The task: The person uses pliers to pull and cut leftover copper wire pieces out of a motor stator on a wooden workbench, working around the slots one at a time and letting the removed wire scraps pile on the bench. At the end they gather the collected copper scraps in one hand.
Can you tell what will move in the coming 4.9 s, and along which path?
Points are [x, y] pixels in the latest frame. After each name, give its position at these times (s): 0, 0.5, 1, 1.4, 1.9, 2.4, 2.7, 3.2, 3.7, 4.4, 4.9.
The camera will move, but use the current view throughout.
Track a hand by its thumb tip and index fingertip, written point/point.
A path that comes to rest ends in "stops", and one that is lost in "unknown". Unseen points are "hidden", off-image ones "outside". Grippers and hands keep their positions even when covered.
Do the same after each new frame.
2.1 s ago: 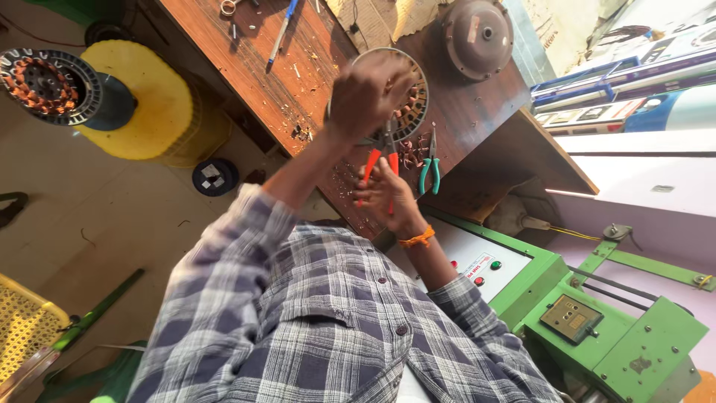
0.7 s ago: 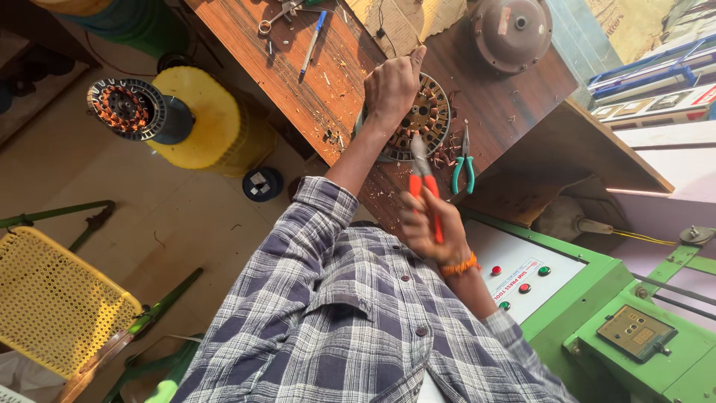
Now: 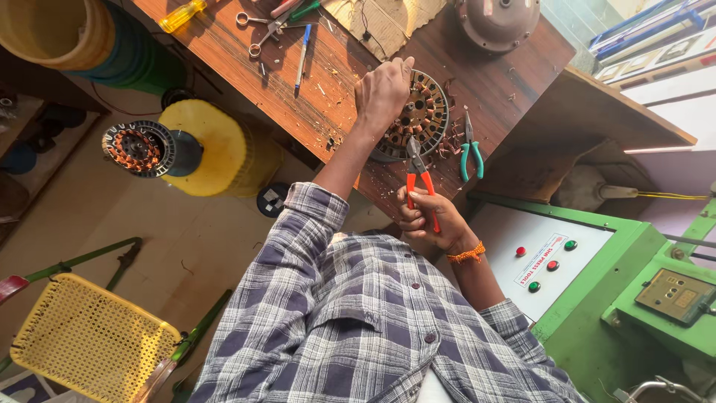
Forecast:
orange-handled cutting pliers: [418, 175] [428, 187] [430, 182] [427, 181] [422, 175] [431, 184] [425, 186] [446, 218] [484, 246] [498, 272] [495, 265]
round motor stator with cut copper windings: [407, 112] [417, 120] [417, 119] [413, 123] [407, 120] [412, 132] [416, 131] [414, 139] [415, 145] [413, 159] [402, 155]
left hand: [411, 57]/[398, 79] [417, 69]/[408, 89] [417, 67]/[409, 88] [420, 71]/[407, 87] [408, 66]/[399, 82] [426, 76]/[413, 90] [431, 77]/[417, 88] [433, 89]/[425, 95] [440, 189]/[459, 110] [426, 208]/[458, 136] [435, 326]/[455, 300]
right hand: [413, 193]/[405, 199] [427, 204]/[412, 209] [429, 193]/[405, 196] [423, 191]/[406, 198] [413, 194]/[408, 190] [420, 193]/[406, 194] [420, 197]/[426, 186] [438, 233]/[420, 219] [471, 254]/[464, 240] [487, 274]/[481, 261] [501, 265]/[478, 259]

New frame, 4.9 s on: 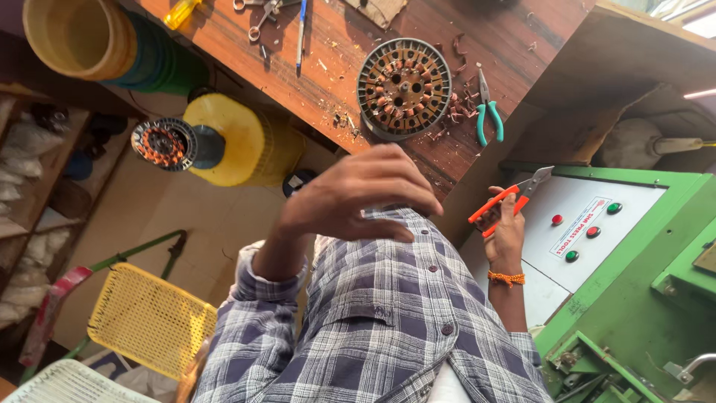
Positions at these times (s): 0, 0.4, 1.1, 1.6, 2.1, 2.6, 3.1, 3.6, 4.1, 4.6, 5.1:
orange-handled cutting pliers: [510, 196] [491, 165] [422, 145] [403, 149] [403, 133] [404, 126] [402, 116] [397, 133] [396, 132] [391, 117] [375, 102]
round motor stator with cut copper windings: [404, 86] [404, 86] [404, 86] [398, 82] [398, 70] [400, 67] [401, 62] [398, 77] [389, 54] stops
left hand: [403, 233]/[419, 203] [448, 176]/[457, 173] [394, 132]/[393, 141] [394, 37]/[395, 30] [391, 29]/outside [393, 31]/outside [396, 26]/outside [402, 40]/outside [356, 139]/[343, 143] [387, 174]/[367, 147] [314, 93]/[319, 89]
right hand: [515, 194]/[493, 191] [496, 178]/[470, 165] [449, 157]/[447, 143] [427, 150]/[417, 150] [431, 136]/[420, 135] [429, 130]/[419, 131] [422, 122]/[428, 113] [419, 138]/[419, 127] [425, 147]/[422, 123] [388, 126]/[369, 142] [377, 110]/[356, 122]

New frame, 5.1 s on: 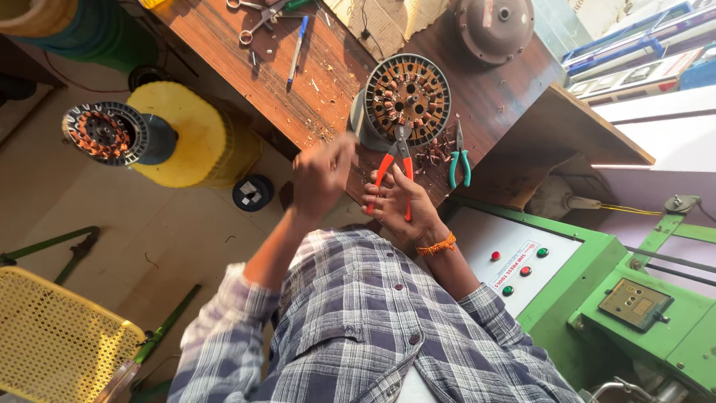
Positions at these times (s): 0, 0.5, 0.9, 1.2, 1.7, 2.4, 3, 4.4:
orange-handled cutting pliers: [397, 160] [385, 156] [402, 150] [408, 160] [430, 184] [430, 178] [386, 180] [396, 168]
round motor stator with cut copper windings: [407, 98] [396, 95] [399, 89] [401, 97] [411, 117] [398, 120] [398, 120] [399, 111]
left hand: [353, 149]/[354, 143] [413, 52]/[407, 44] [419, 51]/[412, 37] [421, 60]/[415, 45] [430, 74]/[427, 53] [407, 177]/[411, 209] [373, 71]/[369, 76] [411, 84]/[420, 49]
right hand: [399, 168]/[374, 174] [377, 168]/[366, 170] [390, 175]/[381, 171] [398, 188]/[399, 191] [424, 201]/[414, 199] [441, 191]/[446, 167] [408, 191]/[404, 177] [421, 177]/[414, 165]

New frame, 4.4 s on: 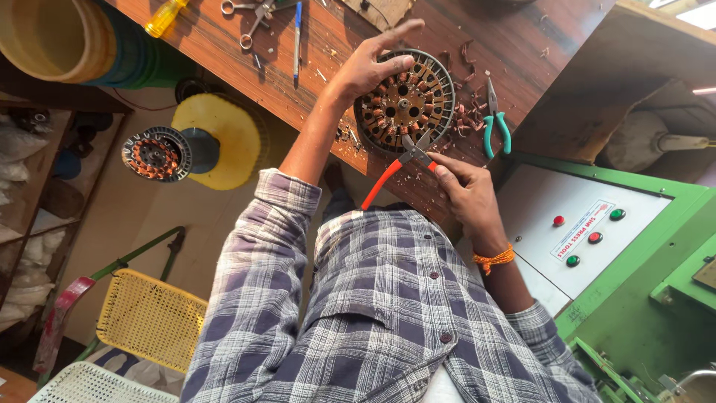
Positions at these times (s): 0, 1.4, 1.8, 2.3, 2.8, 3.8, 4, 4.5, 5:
orange-handled cutting pliers: [409, 163] [415, 191] [419, 179] [408, 170] [414, 150] [473, 182] [458, 176] [449, 182] [422, 182]
round motor stator with cut copper windings: [405, 101] [398, 125] [398, 125] [398, 125] [398, 125] [417, 108] [413, 118] stops
left hand: [415, 67]/[421, 22] [360, 68]/[353, 62] [407, 234]/[411, 233] [417, 215]/[377, 165] [402, 179]/[384, 152] [390, 56]/[390, 49] [412, 163]/[423, 157] [430, 177]/[426, 203] [411, 77]/[401, 72]
right hand: [437, 170]/[429, 156] [442, 202]/[432, 175] [433, 193]/[425, 180] [407, 186]/[388, 189] [398, 170]/[401, 172] [452, 193]/[440, 196] [476, 193]/[479, 172] [466, 198]/[464, 174] [449, 194]/[442, 174]

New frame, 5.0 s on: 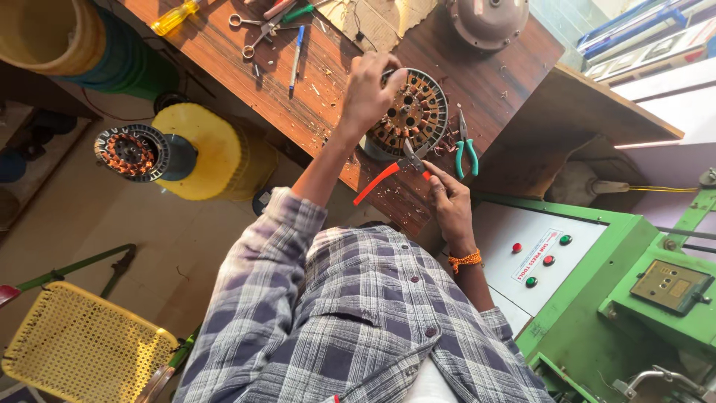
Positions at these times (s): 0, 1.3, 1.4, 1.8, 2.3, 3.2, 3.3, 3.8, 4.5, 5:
orange-handled cutting pliers: [407, 169] [397, 163] [398, 161] [406, 156] [410, 163] [408, 154] [405, 156] [413, 174] [448, 161] [454, 156]
left hand: [405, 71]/[397, 67] [411, 79]/[419, 79] [402, 68]/[411, 64] [356, 162]/[346, 165] [409, 208]/[392, 213] [370, 92]/[359, 81] [381, 53]/[371, 48] [394, 52]/[367, 19] [404, 61]/[409, 59] [399, 67]/[404, 65]
right hand: [432, 179]/[425, 164] [422, 174]/[413, 166] [422, 173]/[412, 166] [432, 186]/[430, 160] [424, 162]/[391, 182] [399, 181]/[381, 168] [399, 180]/[378, 173] [416, 197]/[396, 209] [449, 159]/[450, 157] [444, 167]/[436, 174]

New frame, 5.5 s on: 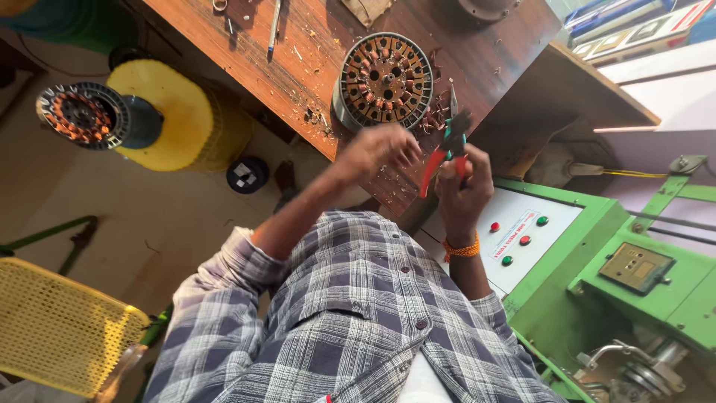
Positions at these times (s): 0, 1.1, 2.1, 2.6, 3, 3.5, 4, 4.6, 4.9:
orange-handled cutting pliers: [449, 153] [389, 149] [389, 125] [385, 138] [385, 135] [391, 135] [386, 135] [389, 134] [402, 127]
round motor stator with cut copper windings: [386, 82] [386, 82] [390, 71] [394, 79] [391, 76] [391, 76] [391, 76] [386, 71] [391, 67]
left hand: [402, 135]/[417, 152] [364, 19]/[356, 28] [400, 26]/[408, 33] [408, 37]/[414, 44] [377, 3]/[385, 7] [368, 196]/[370, 192] [345, 140]/[338, 157] [382, 7]/[378, 18] [393, 4]/[387, 10]
right hand: [453, 162]/[457, 149] [412, 161]/[405, 146] [411, 132]/[412, 120] [405, 144]/[403, 124] [408, 145]/[399, 136] [398, 159]/[398, 134] [388, 148]/[364, 163] [380, 154]/[375, 165] [392, 152]/[401, 162]

